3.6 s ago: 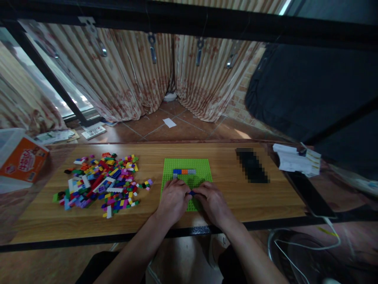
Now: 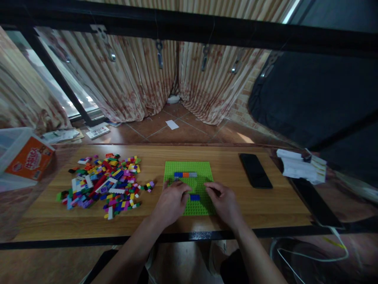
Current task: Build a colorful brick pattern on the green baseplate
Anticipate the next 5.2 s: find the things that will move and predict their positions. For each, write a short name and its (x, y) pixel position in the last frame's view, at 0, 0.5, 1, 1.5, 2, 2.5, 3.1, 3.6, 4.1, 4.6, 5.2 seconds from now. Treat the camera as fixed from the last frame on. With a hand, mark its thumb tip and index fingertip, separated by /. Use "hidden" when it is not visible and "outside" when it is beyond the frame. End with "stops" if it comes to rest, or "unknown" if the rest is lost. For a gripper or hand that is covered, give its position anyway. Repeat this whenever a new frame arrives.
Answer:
blue brick: hidden hidden hidden hidden hidden hidden hidden hidden (166, 177) (200, 178) (200, 180)
left hand: (187, 194)/(192, 195) (173, 182)/(175, 174) (177, 184)/(179, 172) (183, 191)/(183, 171) (176, 184)/(179, 171) (142, 171)/(147, 165) (117, 181)/(118, 176) (117, 176)/(118, 175) (167, 179)/(168, 175) (188, 181)/(189, 178) (176, 181)/(181, 178)
right hand: (207, 188)/(203, 186) (216, 184)/(213, 181) (217, 183)/(214, 179) (206, 188)/(201, 185) (192, 200)/(188, 197) (192, 200)/(190, 198) (189, 202)/(191, 199) (189, 201)/(190, 198) (186, 191)/(185, 182) (199, 184)/(198, 175) (201, 184)/(197, 175)

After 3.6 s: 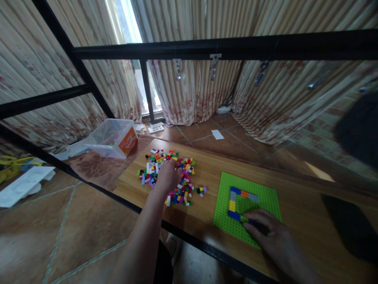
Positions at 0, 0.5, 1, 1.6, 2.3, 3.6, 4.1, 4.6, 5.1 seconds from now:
blue brick: hidden (230, 188) (265, 203) (260, 204) (256, 202) (259, 203) (260, 203) (259, 202) hidden
left hand: (179, 169)/(179, 168) (234, 190)/(230, 186) (253, 200)/(251, 197) (234, 195)/(238, 193) (241, 203)/(250, 192) (250, 213)/(257, 206) (255, 212)/(257, 207) (256, 210)/(257, 207) (258, 209)/(260, 207)
right hand: (245, 222)/(244, 219) (249, 211)/(247, 201) (265, 210)/(263, 198) (262, 210)/(257, 197) (258, 208)/(255, 196) (261, 208)/(256, 202) stops

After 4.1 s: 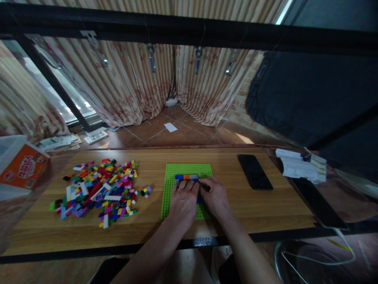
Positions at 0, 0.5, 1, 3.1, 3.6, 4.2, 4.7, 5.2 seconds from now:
green baseplate: (189, 190) (189, 190) (189, 188) (204, 200) stops
left hand: (194, 192)/(198, 187) (195, 191)/(198, 187) (196, 189)/(200, 186) (189, 198)/(180, 190) stops

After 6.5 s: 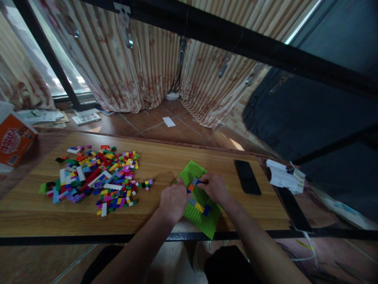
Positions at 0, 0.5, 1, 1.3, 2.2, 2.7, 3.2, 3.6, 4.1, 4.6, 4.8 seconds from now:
green baseplate: (199, 196) (199, 196) (201, 196) (202, 195) (186, 193) (185, 191) stops
left hand: (189, 195)/(182, 186) (188, 194)/(181, 185) (188, 193)/(180, 184) (188, 193)/(179, 184) (177, 183)/(189, 179) (180, 183)/(189, 176) (192, 189)/(189, 174) (190, 187)/(191, 178) (193, 186)/(191, 178) (188, 179)/(188, 169) (169, 163)/(171, 158)
right hand: (199, 185)/(199, 185) (199, 185)/(199, 186) (199, 186)/(198, 183) (203, 185)/(200, 181) (198, 186)/(197, 179) (191, 189)/(192, 182) (195, 182)/(193, 184) (196, 181)/(193, 184) (194, 181)/(193, 186) (202, 177)/(199, 181) (202, 178)/(199, 174)

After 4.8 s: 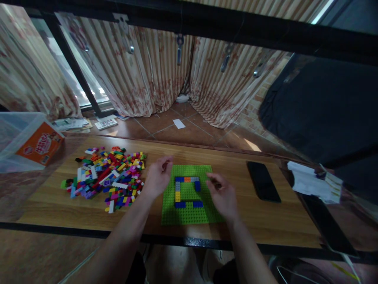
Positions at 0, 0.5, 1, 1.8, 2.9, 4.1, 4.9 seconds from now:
left hand: (173, 164)/(176, 159) (146, 151)/(145, 148) (111, 147)/(112, 143) (106, 154)/(112, 147) (129, 162)/(134, 165) (105, 159)/(109, 151) (119, 151)/(119, 147)
right hand: (208, 181)/(205, 176) (189, 207)/(187, 178) (188, 191)/(191, 174) (165, 189)/(157, 181) (158, 188)/(154, 185) (160, 189)/(154, 187) (159, 190)/(153, 190)

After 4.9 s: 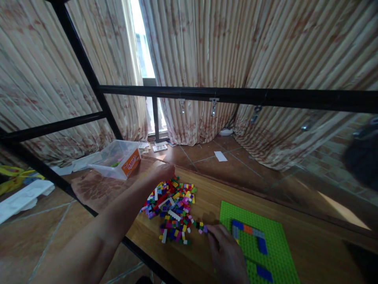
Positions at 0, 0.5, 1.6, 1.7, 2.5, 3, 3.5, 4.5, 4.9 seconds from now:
orange brick: hidden (173, 168) (235, 227) (235, 227) (274, 258) (265, 257) (267, 257) (263, 255) (262, 256)
left hand: (176, 177)/(175, 173) (175, 172)/(175, 174) (234, 224)/(242, 228) (235, 224)/(242, 226) (237, 235)/(237, 222) (252, 253)/(262, 248) (260, 257)/(263, 253) (261, 255)/(255, 235) (259, 251)/(247, 227)
right hand: (211, 233)/(203, 229) (211, 234)/(204, 229) (234, 234)/(231, 221) (234, 234)/(231, 221) (278, 264)/(268, 252) (276, 265)/(264, 247) (275, 256)/(269, 262) (270, 252)/(265, 258) (268, 250)/(266, 260)

